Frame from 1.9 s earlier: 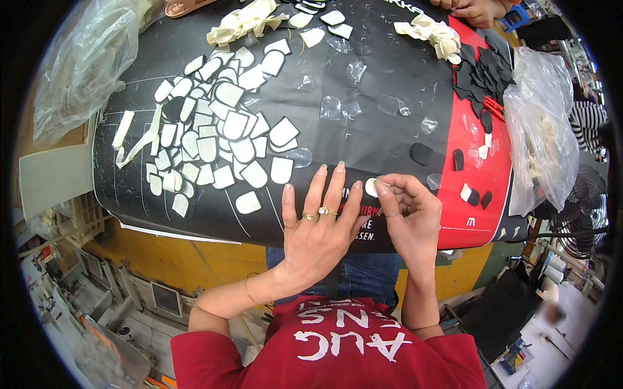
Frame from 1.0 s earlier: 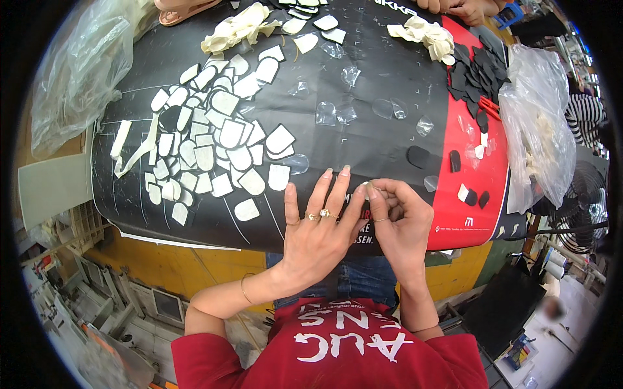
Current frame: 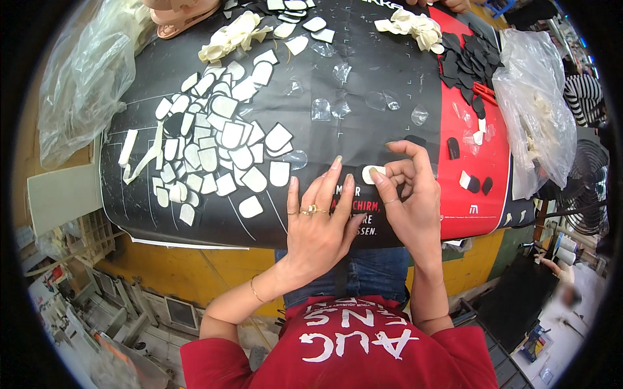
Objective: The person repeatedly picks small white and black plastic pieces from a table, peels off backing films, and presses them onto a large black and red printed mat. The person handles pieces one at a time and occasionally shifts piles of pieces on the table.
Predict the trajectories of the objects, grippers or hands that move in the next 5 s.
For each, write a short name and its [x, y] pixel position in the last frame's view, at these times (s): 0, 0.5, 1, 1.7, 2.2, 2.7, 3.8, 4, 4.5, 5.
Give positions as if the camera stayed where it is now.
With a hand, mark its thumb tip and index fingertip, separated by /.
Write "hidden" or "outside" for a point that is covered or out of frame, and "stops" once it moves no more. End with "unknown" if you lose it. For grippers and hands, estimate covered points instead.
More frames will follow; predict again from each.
left hand: [356, 217]/[350, 181] [358, 215]/[351, 180] [359, 216]/[350, 180] [358, 213]/[351, 178] [356, 215]/[352, 178] [354, 212]/[354, 175] [354, 210]/[351, 173] [353, 208]/[350, 171] [337, 191]/[335, 158] [339, 189]/[329, 157]
right hand: [376, 174]/[391, 148] [371, 175]/[387, 150] [369, 177]/[384, 153] [370, 178]/[391, 154] [367, 177]/[386, 155] [369, 179]/[399, 150] [379, 173]/[399, 167] [382, 167]/[403, 162] [376, 182]/[392, 174] [467, 232]/[473, 233]

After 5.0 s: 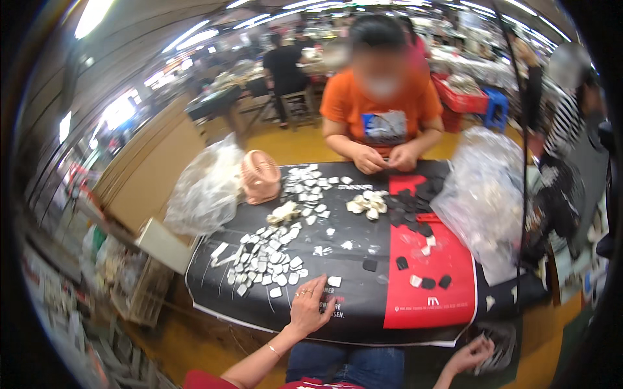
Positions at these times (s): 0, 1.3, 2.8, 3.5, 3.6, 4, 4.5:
clear plastic bag of black and white pieces: [493, 348] [493, 348] [493, 348] [437, 372] [439, 372] [443, 380] outside
left hand: [333, 299]/[325, 276] [318, 303]/[324, 286] [329, 301]/[315, 275] [390, 385]/[400, 378] [389, 387]/[399, 380] outside/[411, 383] [444, 382]/outside
right hand: [476, 339]/[482, 338] [458, 349]/[460, 349] [401, 378]/[413, 381] [390, 388]/outside outside outside unknown

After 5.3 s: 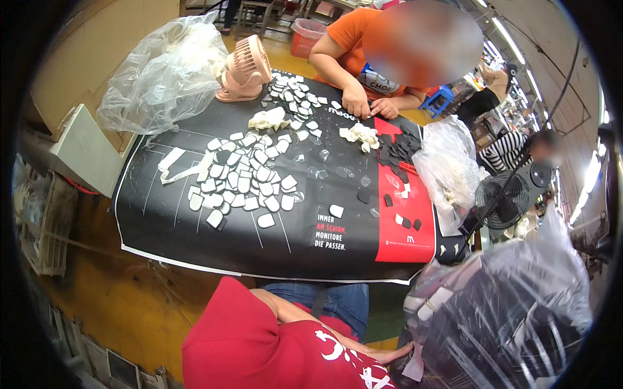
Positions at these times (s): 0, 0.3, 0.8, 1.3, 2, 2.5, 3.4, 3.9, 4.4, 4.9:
clear plastic bag of black and white pieces: [496, 316] [504, 277] [498, 224] [502, 250] [494, 255] [496, 243] [496, 185] [478, 133] [453, 100] [453, 77]
left hand: [411, 338]/[420, 350] [405, 326]/[422, 326] [400, 291]/[412, 285] [403, 299]/[415, 300] [399, 311]/[414, 312] [402, 302]/[417, 305] [394, 257]/[411, 260] [387, 205]/[408, 208] [365, 176]/[392, 177] [376, 146]/[413, 160]
right hand: [438, 158]/[424, 142] [405, 128]/[385, 109] [398, 101]/[375, 84] [400, 83]/[377, 69] [379, 80]/[369, 76] [380, 76]/[369, 72] [359, 54]/[351, 52] [349, 38]/[341, 37] [407, 61]/[408, 51] [540, 49]/[545, 53]

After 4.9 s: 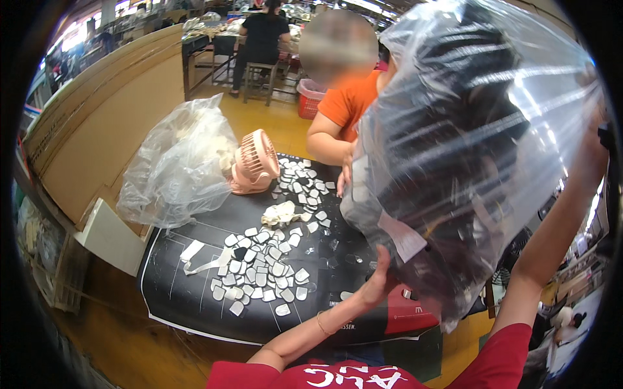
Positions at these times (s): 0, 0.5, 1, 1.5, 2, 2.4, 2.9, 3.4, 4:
clear plastic bag of black and white pieces: [453, 156] [443, 129] [418, 164] [420, 167] [415, 197] stops
left hand: [378, 246]/[415, 245] [412, 225]/[406, 221] [350, 280]/[348, 264] [358, 291]/[357, 276] [357, 310]/[355, 293] [357, 326]/[356, 309] [342, 317]/[343, 305] [333, 316]/[334, 303] [341, 329]/[341, 309]
right hand: [539, 109]/[543, 111] [524, 55]/[528, 61] [487, 95]/[493, 97] [492, 119]/[496, 126] [496, 152]/[500, 155] [450, 238]/[452, 238] [427, 299]/[429, 298] [399, 295]/[402, 291] [369, 296]/[372, 290]

